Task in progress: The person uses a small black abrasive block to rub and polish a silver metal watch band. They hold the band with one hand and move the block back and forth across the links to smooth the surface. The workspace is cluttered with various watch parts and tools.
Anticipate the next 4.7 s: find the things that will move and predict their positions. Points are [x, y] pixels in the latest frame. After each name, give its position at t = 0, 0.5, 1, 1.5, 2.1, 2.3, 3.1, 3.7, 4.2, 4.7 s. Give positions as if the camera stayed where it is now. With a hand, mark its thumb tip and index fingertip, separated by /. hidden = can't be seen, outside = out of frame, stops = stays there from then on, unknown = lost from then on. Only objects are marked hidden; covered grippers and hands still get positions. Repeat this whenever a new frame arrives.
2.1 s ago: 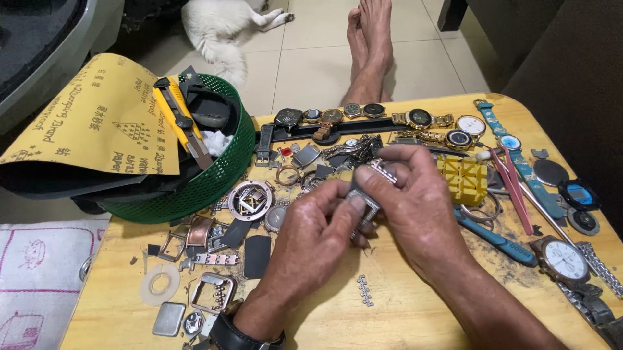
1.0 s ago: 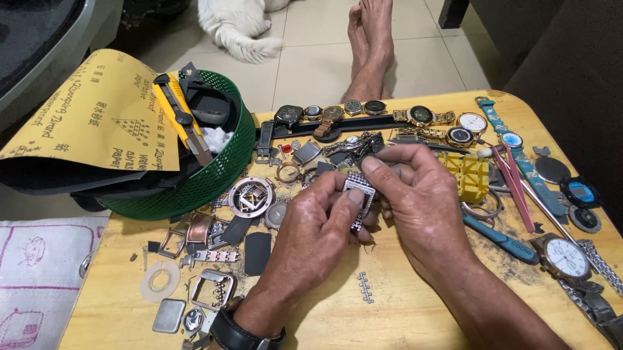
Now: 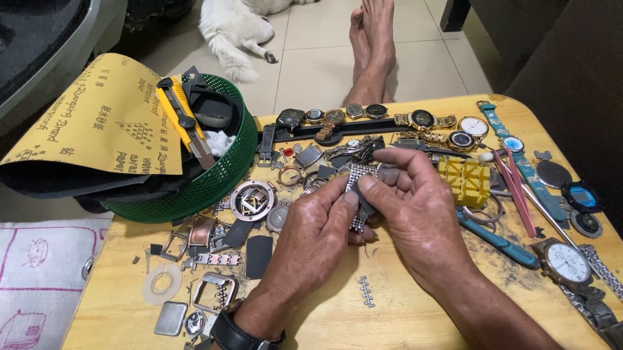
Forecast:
silver rectangular watch with metal link band: [357, 198] [363, 200] [352, 197] [353, 195] [367, 210] [369, 213] [362, 208] [364, 208] [356, 201] [364, 207]
small black abrasive pad: [366, 197] [370, 178] [360, 189] [359, 192] [361, 186] [364, 188] [358, 198] [358, 197] [361, 190] [368, 177]
left hand: [354, 197]/[373, 193] [356, 202]/[373, 197] [348, 195]/[366, 179] [348, 194]/[368, 191] [357, 204]/[364, 224] [358, 207]/[365, 226] [353, 206]/[358, 222] [364, 206]/[364, 225] [357, 203]/[363, 211] [361, 207]/[371, 213]
right hand: [366, 188]/[376, 155] [375, 172]/[378, 155] [364, 177]/[371, 154] [365, 183]/[375, 152] [367, 179]/[372, 152] [370, 179]/[374, 151] [363, 188]/[372, 155] [362, 185]/[374, 152] [366, 182]/[382, 153] [376, 171]/[386, 151]

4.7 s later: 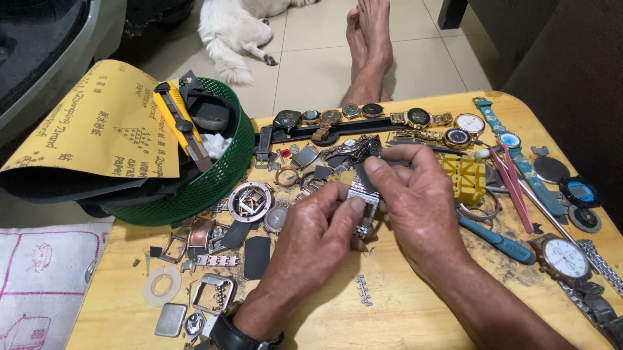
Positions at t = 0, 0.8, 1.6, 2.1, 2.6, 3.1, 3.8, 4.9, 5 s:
silver rectangular watch with metal link band: [362, 207] [363, 208] [361, 207] [344, 198] [349, 196] [364, 211] [351, 207] [341, 196] [342, 196]
small black abrasive pad: [366, 177] [365, 182] [358, 193] [357, 192] [359, 185] [363, 185] [355, 195] [351, 203] [354, 200]
left hand: [359, 207]/[369, 213] [358, 206]/[365, 215] [355, 209]/[368, 214] [341, 195]/[357, 198] [344, 197]/[361, 207] [360, 212]/[371, 225] [352, 206]/[360, 219] [343, 201]/[356, 204] [342, 204]/[357, 205]
right hand: [374, 171]/[383, 151] [372, 176]/[381, 150] [363, 183]/[375, 153] [363, 191]/[361, 173] [362, 182]/[365, 167] [366, 180]/[370, 177] [363, 191]/[359, 185] [359, 195]/[356, 189] [363, 190]/[361, 184]

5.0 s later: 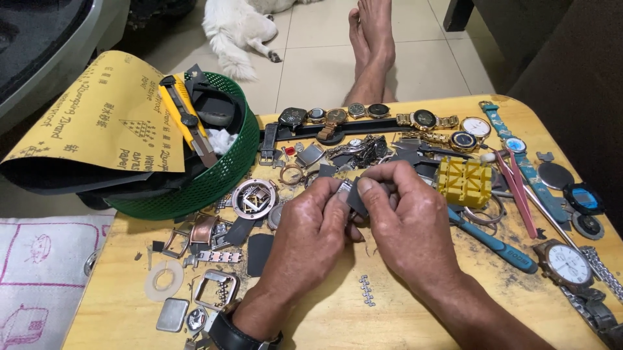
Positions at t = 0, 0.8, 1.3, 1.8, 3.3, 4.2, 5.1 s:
silver rectangular watch with metal link band: [346, 194] [344, 194] [346, 193] [346, 195] [352, 210] [346, 195] [354, 206]
small black abrasive pad: [357, 198] [355, 196] [356, 195] [357, 196] [354, 198] [365, 188] [355, 193]

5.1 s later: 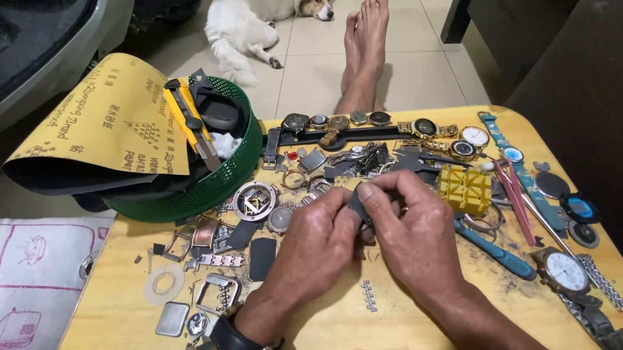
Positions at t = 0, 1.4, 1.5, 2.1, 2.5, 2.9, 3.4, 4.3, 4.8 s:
silver rectangular watch with metal link band: [359, 215] [350, 207] [352, 208] [349, 204] [343, 199] [353, 205] [356, 210] [361, 220] [364, 220]
left hand: [353, 214]/[367, 221] [357, 214]/[365, 213] [358, 214]/[367, 214] [360, 214]/[372, 214] [349, 200]/[357, 199] [354, 208]/[366, 205] [351, 211]/[366, 214] [362, 217]/[372, 228] [363, 217]/[374, 228]

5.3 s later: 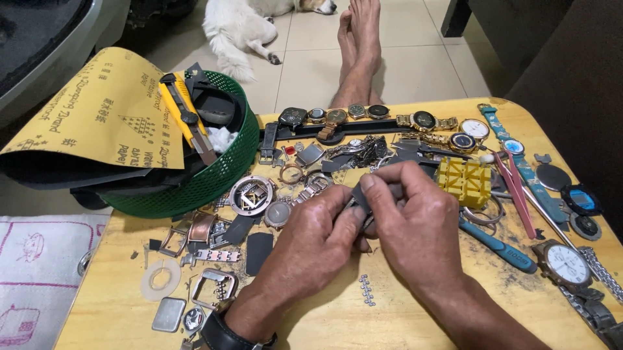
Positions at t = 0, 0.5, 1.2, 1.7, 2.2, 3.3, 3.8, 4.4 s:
silver rectangular watch with metal link band: [360, 212] [352, 204] [357, 211] [353, 202] [358, 211] [356, 203] [345, 202] [356, 209]
left hand: [360, 216]/[370, 219] [354, 206]/[366, 204] [361, 207]/[370, 219] [356, 207]/[369, 209] [358, 210]/[369, 221] [356, 204]/[369, 209] [340, 184]/[353, 201] [354, 199]/[366, 207]

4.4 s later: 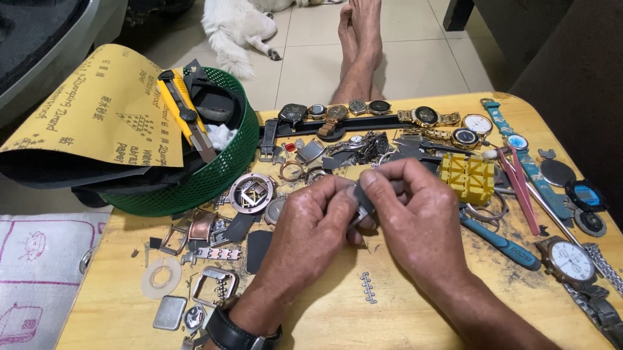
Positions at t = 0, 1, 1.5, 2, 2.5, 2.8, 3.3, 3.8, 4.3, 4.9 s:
left hand: [355, 197]/[367, 205] [352, 197]/[365, 199] [358, 205]/[372, 206] [354, 200]/[368, 206] [359, 198]/[366, 211] [359, 200]/[362, 220] [352, 203]/[361, 220] [356, 196]/[365, 210] [353, 195]/[366, 206] [351, 190]/[358, 205]
right hand: [369, 184]/[369, 186] [370, 178]/[372, 177] [369, 175]/[371, 175] [371, 184]/[375, 165] [373, 175]/[375, 162] [375, 173]/[378, 163] [360, 178]/[364, 166] [368, 173]/[370, 162] [369, 175]/[375, 163] [361, 185]/[370, 163]

